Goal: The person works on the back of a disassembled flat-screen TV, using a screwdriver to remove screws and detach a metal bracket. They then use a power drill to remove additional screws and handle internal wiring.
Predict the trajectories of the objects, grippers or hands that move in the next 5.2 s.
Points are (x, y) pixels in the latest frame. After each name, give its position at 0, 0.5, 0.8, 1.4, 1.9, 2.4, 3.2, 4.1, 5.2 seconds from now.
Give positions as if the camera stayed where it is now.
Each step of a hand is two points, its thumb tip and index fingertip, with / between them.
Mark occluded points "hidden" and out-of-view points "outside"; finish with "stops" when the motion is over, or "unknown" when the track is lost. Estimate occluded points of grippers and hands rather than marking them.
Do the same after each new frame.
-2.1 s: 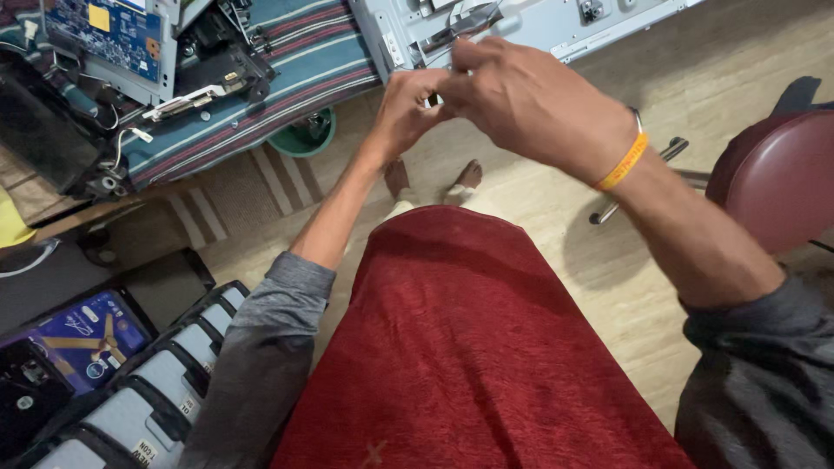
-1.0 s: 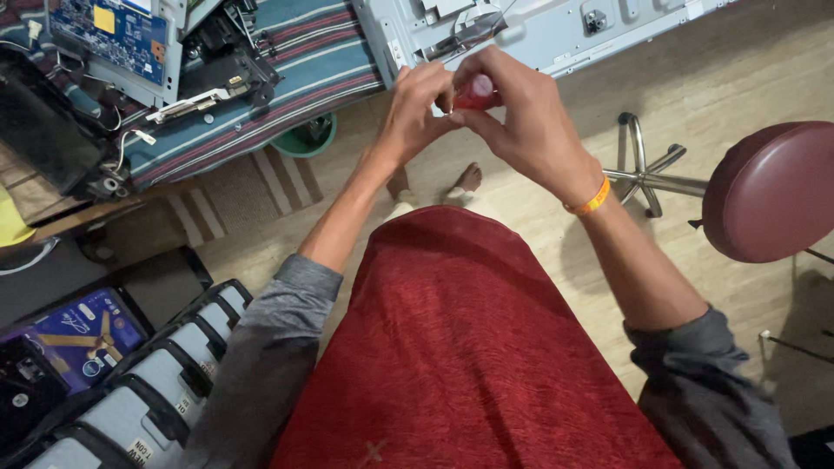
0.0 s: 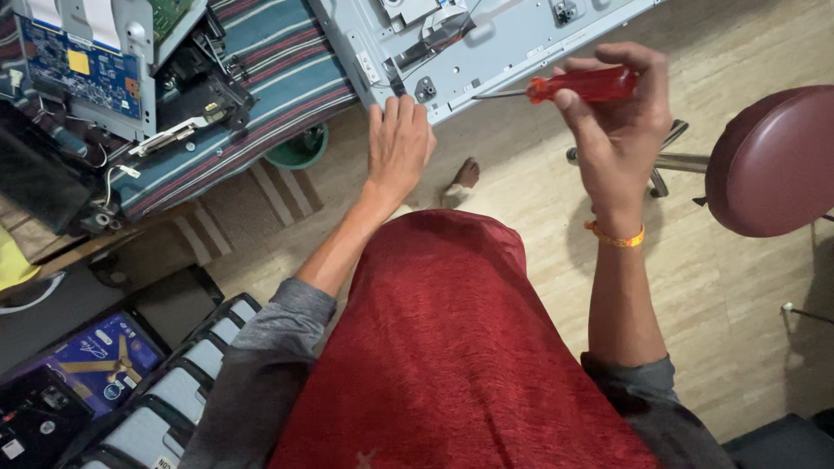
red-handled screwdriver: (558, 89) (625, 61) (594, 64) (595, 66) (594, 62) (550, 34) (625, 4) hidden hidden
left hand: (427, 129)/(423, 120) (401, 93)/(395, 96) (380, 80)/(393, 96) (396, 92)/(421, 74) (404, 94)/(433, 88) (436, 53)/(441, 82) (537, 59)/(535, 44) (518, 49)/(514, 36) (518, 40)/(502, 40)
right hand: (558, 91)/(601, 56) (640, 54)/(699, 31) (608, 55)/(654, 27) (607, 60)/(653, 29) (603, 50)/(641, 28) (568, 52)/(563, 50) (588, 28)/outside (579, 32)/(590, 0) (559, 21)/(566, 8)

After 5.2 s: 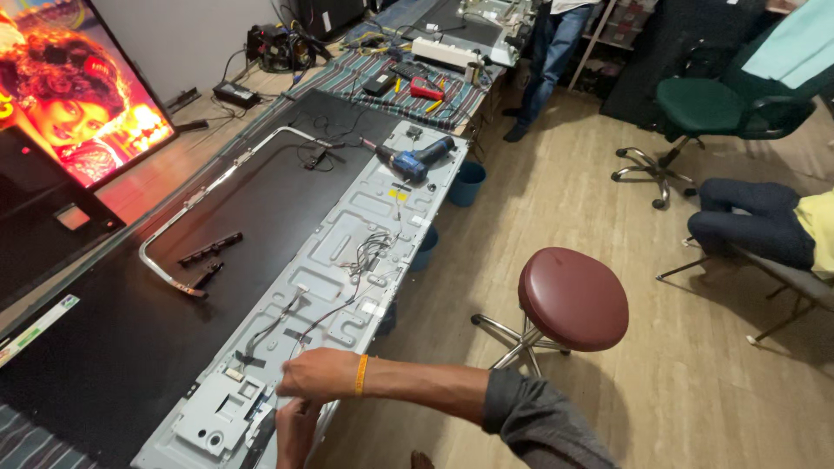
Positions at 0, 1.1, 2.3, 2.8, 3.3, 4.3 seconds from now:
red-handled screwdriver: hidden (310, 403) (353, 348) (406, 280) (388, 262) (403, 232)
left hand: (320, 394)/(314, 401) (333, 401)/(327, 400) (322, 378)/(334, 373) (290, 388)/(315, 391) (286, 351)/(310, 355) (326, 289)/(342, 298)
right hand: (303, 396)/(304, 386) (313, 410)/(291, 396) (349, 338)/(357, 312) (403, 271)/(413, 253) (386, 253)/(392, 240) (399, 226)/(405, 218)

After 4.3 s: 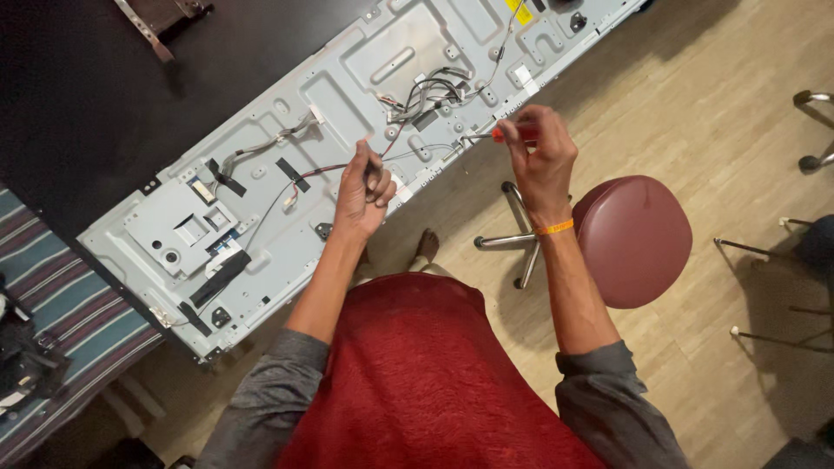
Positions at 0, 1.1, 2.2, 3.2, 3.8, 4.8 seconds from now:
red-handled screwdriver: (502, 134) (483, 119) (514, 111) hidden (538, 85) (539, 91)
left hand: (356, 144)/(372, 166) (480, 131)/(486, 120) (472, 125)/(469, 115) (476, 123)/(466, 110) (433, 118)/(448, 131) (429, 128)/(446, 157)
right hand: (502, 120)/(520, 114) (486, 117)/(504, 111) (518, 108)/(509, 107) (496, 105)/(490, 88) (532, 84)/(553, 29) (532, 92)/(554, 47)

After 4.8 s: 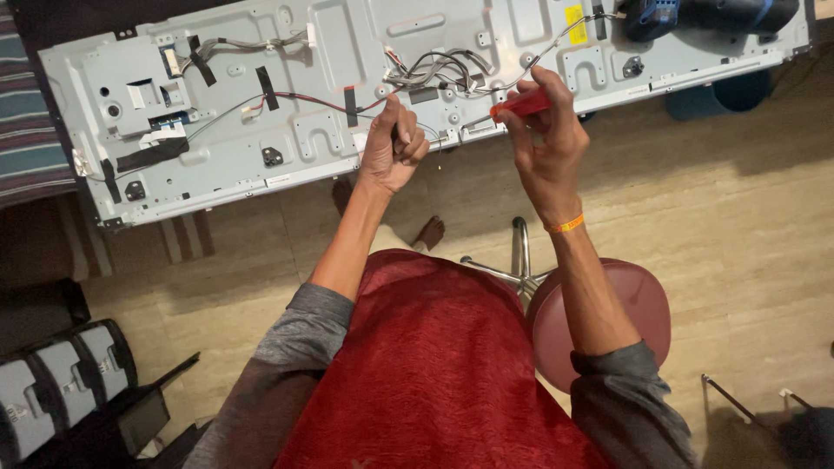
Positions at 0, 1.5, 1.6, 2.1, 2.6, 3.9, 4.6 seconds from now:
red-handled screwdriver: (504, 112) (462, 107) (465, 106) (465, 108) (464, 108) (466, 91) (479, 85)
left hand: (388, 98)/(398, 139) (470, 112)/(476, 98) (470, 115)/(472, 105) (469, 115)/(475, 101) (466, 114)/(469, 106) (462, 109)/(458, 103) (456, 100)/(445, 99)
right hand: (502, 111)/(535, 68) (468, 94)/(500, 89) (477, 96)/(485, 90) (470, 97)/(477, 91) (476, 94)/(486, 97) (449, 111)/(457, 61) (473, 95)/(482, 43)

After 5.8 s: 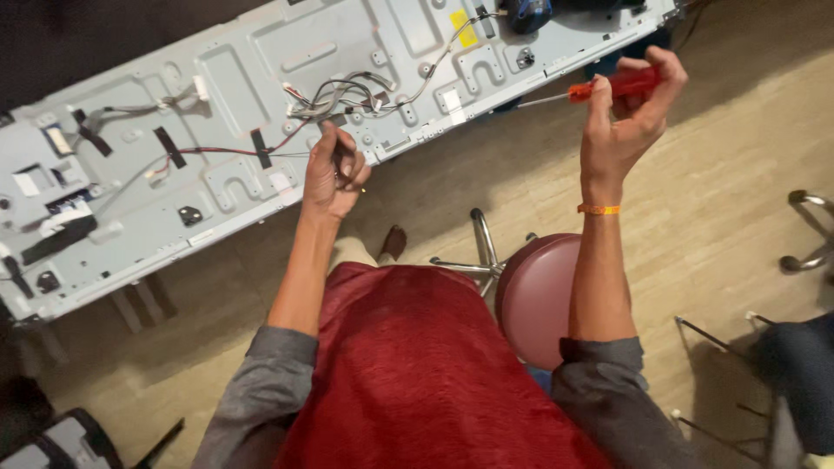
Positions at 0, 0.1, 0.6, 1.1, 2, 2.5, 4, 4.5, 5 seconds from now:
red-handled screwdriver: (586, 91) (597, 88) (627, 84) (660, 28) (580, 47) (576, 53) (587, 37) (600, 24) (609, 15)
left hand: (322, 126)/(346, 148) (337, 128)/(359, 151) (409, 70)/(426, 90) (433, 65)/(457, 78) (547, 70)/(549, 61) (554, 72)/(554, 60) (557, 62)/(558, 55) (555, 66)/(546, 59) (543, 43)/(533, 47)
right hand: (604, 81)/(648, 58) (618, 77)/(663, 56) (653, 83)/(707, 66) (669, 28)/outside (583, 34)/(595, 16) (569, 36)/(592, 26) (586, 21)/(601, 10) (597, 26)/(596, 9) (608, 12)/outside

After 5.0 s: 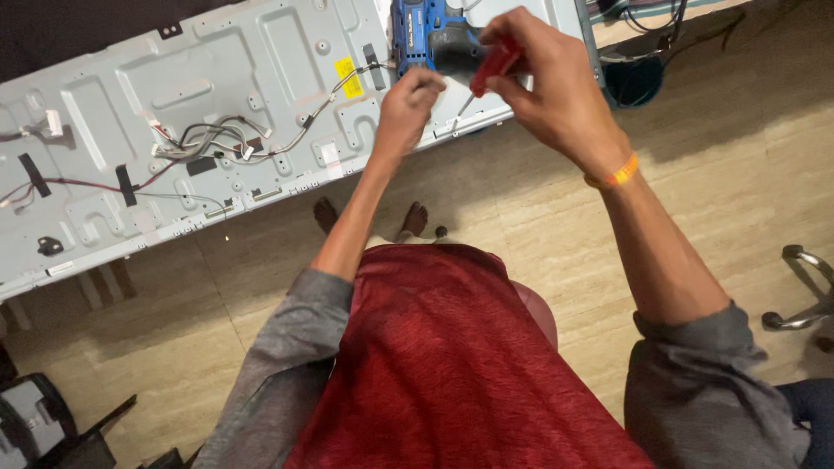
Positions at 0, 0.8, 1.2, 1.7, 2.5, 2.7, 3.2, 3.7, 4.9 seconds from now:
red-handled screwdriver: (483, 81) (519, 90) (514, 89) (483, 87) (526, 68) (539, 77) (638, 74) (645, 76) (608, 70)
left hand: (445, 88)/(443, 87) (427, 91)/(438, 116) (425, 94)/(436, 118) (465, 119)/(469, 96) (421, 86)/(450, 108) (441, 85)/(450, 119) (439, 102)/(437, 139) (435, 105)/(441, 142) (444, 115)/(452, 146)
right hand: (485, 76)/(489, 34) (530, 81)/(559, 41) (527, 80)/(555, 38) (488, 84)/(483, 47) (538, 69)/(595, 3) (560, 75)/(619, 18) (654, 59)/(711, 34) (658, 67)/(712, 42) (616, 69)/(615, 63)

